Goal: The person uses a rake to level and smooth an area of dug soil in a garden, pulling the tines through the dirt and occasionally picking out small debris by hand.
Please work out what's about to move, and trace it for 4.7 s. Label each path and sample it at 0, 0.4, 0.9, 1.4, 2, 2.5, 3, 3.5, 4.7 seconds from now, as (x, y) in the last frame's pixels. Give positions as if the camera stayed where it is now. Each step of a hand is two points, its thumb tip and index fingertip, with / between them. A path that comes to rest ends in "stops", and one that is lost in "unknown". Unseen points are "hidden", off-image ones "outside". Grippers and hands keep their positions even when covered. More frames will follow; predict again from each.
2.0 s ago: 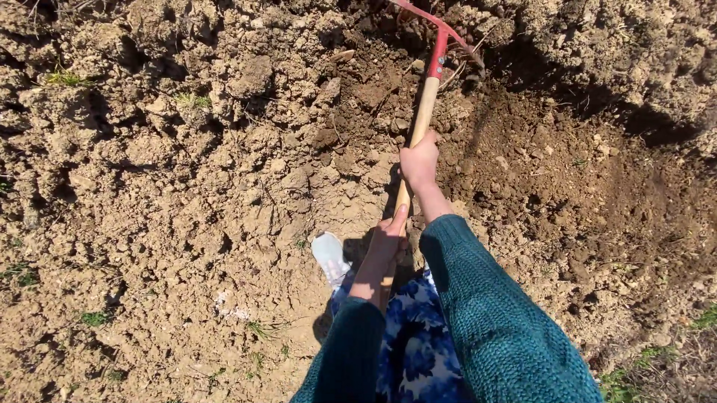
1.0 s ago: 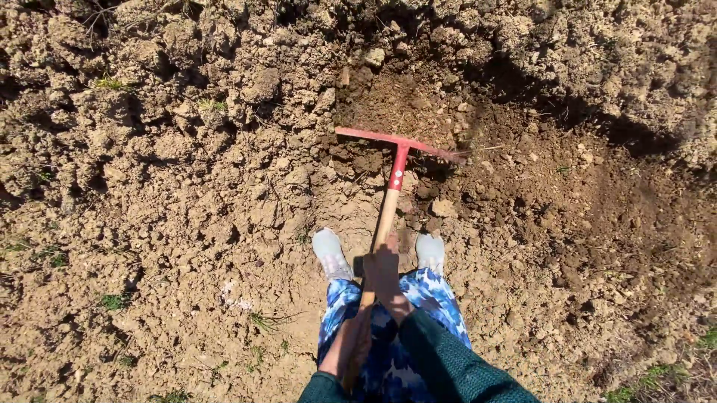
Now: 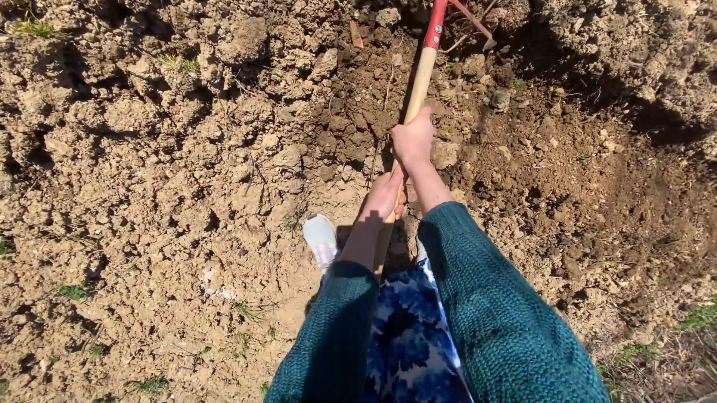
red rake with wooden handle: (422, 76) (408, 114) (380, 206) (338, 254) (268, 224) (266, 226) (262, 325) hidden (221, 246)
long thin pale twig: (470, 31) (470, 31) (451, 165) (415, 226) (396, 142) (420, 98) (264, 198) hidden hidden
left hand: (399, 166)/(405, 185) (390, 198)/(393, 217) (360, 295)/(371, 309) (329, 363)/(336, 387) (289, 321)/(304, 343) (287, 324)/(299, 353) outside unknown
right hand: (402, 134)/(413, 114) (387, 164)/(400, 146) (357, 247)/(372, 239) (412, 204)/(415, 199) (378, 152)/(386, 126) (392, 176)/(379, 158) (293, 217)/(288, 185) unknown

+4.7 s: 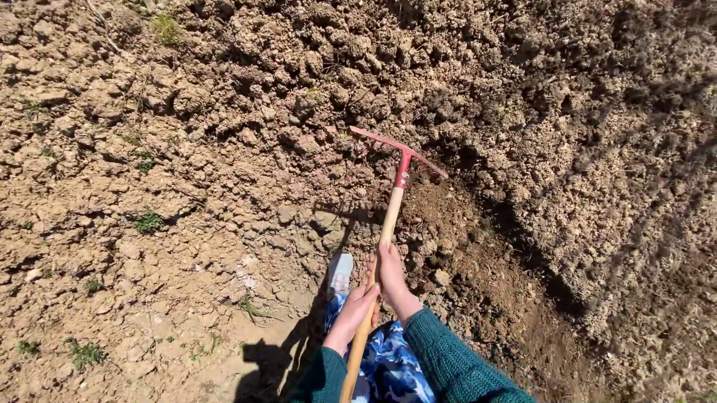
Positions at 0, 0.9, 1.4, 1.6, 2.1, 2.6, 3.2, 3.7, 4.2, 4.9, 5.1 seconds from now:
red rake with wooden handle: (391, 213) (430, 167) (421, 173) (421, 172) (405, 190) (409, 194) (423, 175) (416, 177) (390, 210) (441, 191) (447, 197)
left hand: (380, 286)/(378, 296) (392, 226)/(386, 241) (384, 233)/(378, 243) (383, 237)/(377, 248) (367, 254)/(359, 267) (360, 265)/(353, 283) (389, 230)/(383, 246) (388, 229)/(381, 246) (360, 271)/(346, 290) (414, 249)/(408, 268) (424, 250)/(418, 270)
right hand: (380, 241)/(373, 247) (406, 187)/(412, 189) (402, 189)/(413, 186) (402, 192)/(413, 188) (384, 214)/(394, 209) (384, 213)/(394, 212) (402, 198)/(408, 196) (394, 204)/(401, 201) (365, 237)/(374, 233) (417, 218)/(426, 214) (427, 224)/(432, 220)

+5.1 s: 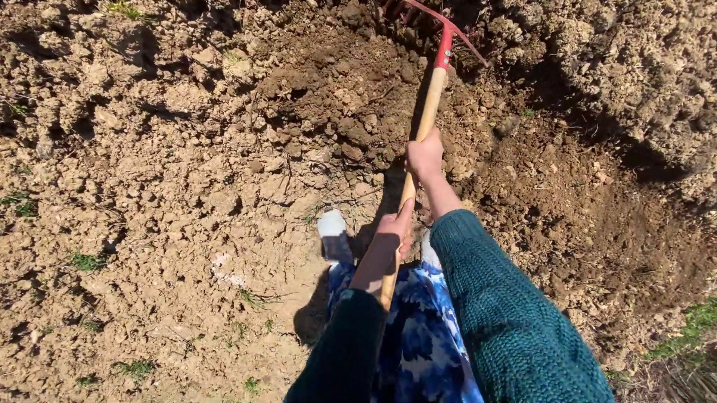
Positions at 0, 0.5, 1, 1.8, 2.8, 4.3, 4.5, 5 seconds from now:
red rake with wooden handle: (431, 98) (420, 141) (393, 251) (279, 357) (297, 391) outside outside outside
left hand: (413, 202)/(412, 230) (408, 268)/(394, 259) outside/(371, 378) outside outside (124, 162)/(130, 199) (113, 130)/(122, 170) (165, 111)/(169, 151)
right hand: (414, 150)/(421, 138) (400, 189)/(406, 178) (363, 294)/(383, 278) (492, 391)/(601, 316) (347, 380)/(355, 334) (124, 25)/(138, 44) (123, 2)/(148, 21) (161, 2)/outside

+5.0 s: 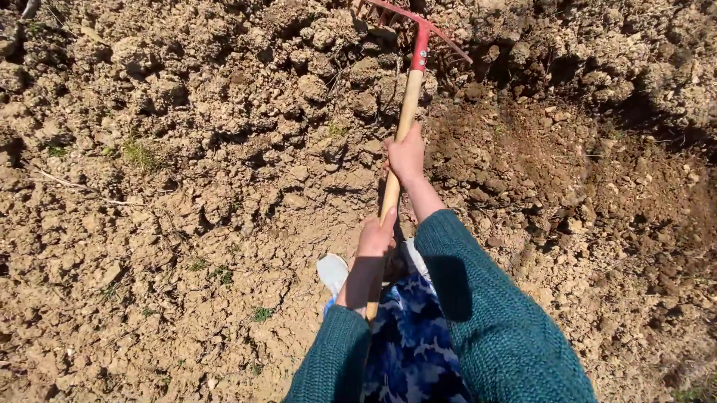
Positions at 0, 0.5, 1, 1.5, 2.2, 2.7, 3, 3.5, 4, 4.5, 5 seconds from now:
red rake with wooden handle: (410, 101) (407, 109) (395, 160) (406, 136) (406, 114) (399, 161) (391, 207) (343, 249) (321, 250) (282, 279) (275, 263)
short dry twig: hidden hidden hidden hidden (397, 73) (390, 117) (353, 127) (294, 144) (225, 167) outside hidden
left hand: (391, 206)/(389, 231) (391, 216)/(388, 239) (380, 262)/(377, 287) (384, 247)/(382, 278) (389, 215)/(387, 239) (383, 270)/(380, 291) (363, 302)/(372, 306) (331, 172)/(333, 169) (236, 187)/(236, 186) (44, 293)/(25, 287) (182, 298)/(183, 290)
right hand: (388, 137)/(401, 125) (389, 152)/(407, 129) (378, 200)/(390, 184) (390, 179)/(402, 163) (393, 154)/(407, 138) (383, 204)/(395, 187) (373, 241)/(385, 232) (334, 286)/(349, 267) (325, 313)/(327, 292) (284, 320)/(291, 309) (279, 312)/(289, 289)

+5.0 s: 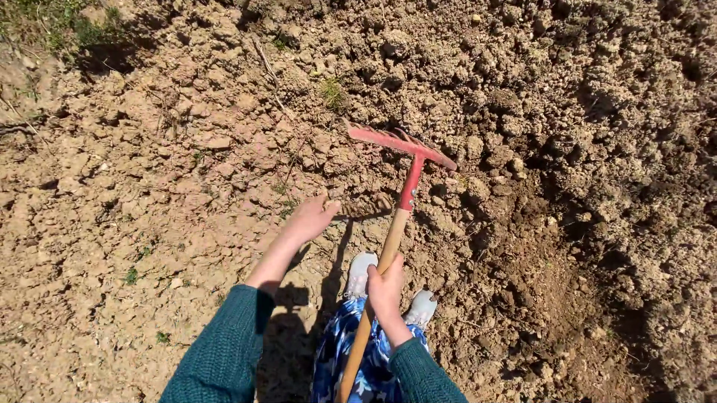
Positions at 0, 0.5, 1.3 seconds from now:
red rake with wooden handle: (393, 235) (483, 204) (494, 148)
left hand: (341, 208)/(327, 203) (430, 300)/(422, 308) (436, 213)/(425, 227)
right hand: (370, 269)/(386, 259) (447, 230)/(463, 224) (460, 169)/(473, 167)

